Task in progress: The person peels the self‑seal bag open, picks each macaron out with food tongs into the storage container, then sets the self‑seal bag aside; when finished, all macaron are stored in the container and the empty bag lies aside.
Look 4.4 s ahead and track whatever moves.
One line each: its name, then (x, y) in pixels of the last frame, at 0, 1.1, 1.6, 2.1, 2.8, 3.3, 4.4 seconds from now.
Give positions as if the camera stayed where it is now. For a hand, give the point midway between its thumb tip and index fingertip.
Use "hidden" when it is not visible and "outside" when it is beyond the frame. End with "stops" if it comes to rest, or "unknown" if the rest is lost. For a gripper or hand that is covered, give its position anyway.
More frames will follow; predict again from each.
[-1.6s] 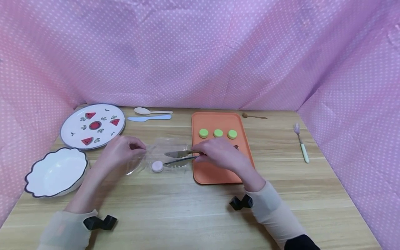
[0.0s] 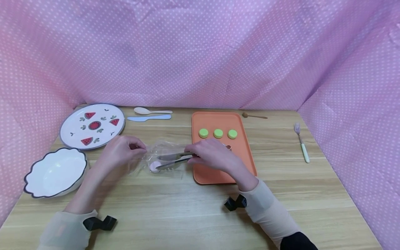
metal food tongs: (181, 158) (184, 154) (184, 154) (187, 152) (187, 152) (205, 145) (260, 145)
pink macaron: (155, 167) (164, 159) (165, 159) (167, 157) (167, 157) (181, 147) (236, 144)
right hand: (188, 163) (191, 158) (191, 160) (193, 158) (193, 158) (207, 153) (264, 150)

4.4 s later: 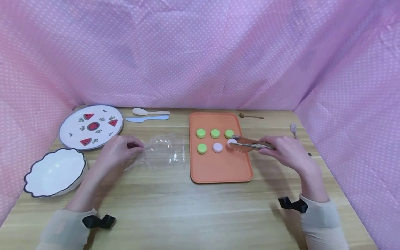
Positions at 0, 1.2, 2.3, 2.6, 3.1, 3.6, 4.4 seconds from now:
metal food tongs: (255, 144) (253, 147) (253, 147) (253, 147) (254, 147) (254, 147) (263, 133)
right hand: (259, 149) (258, 152) (258, 153) (258, 152) (258, 152) (258, 152) (264, 134)

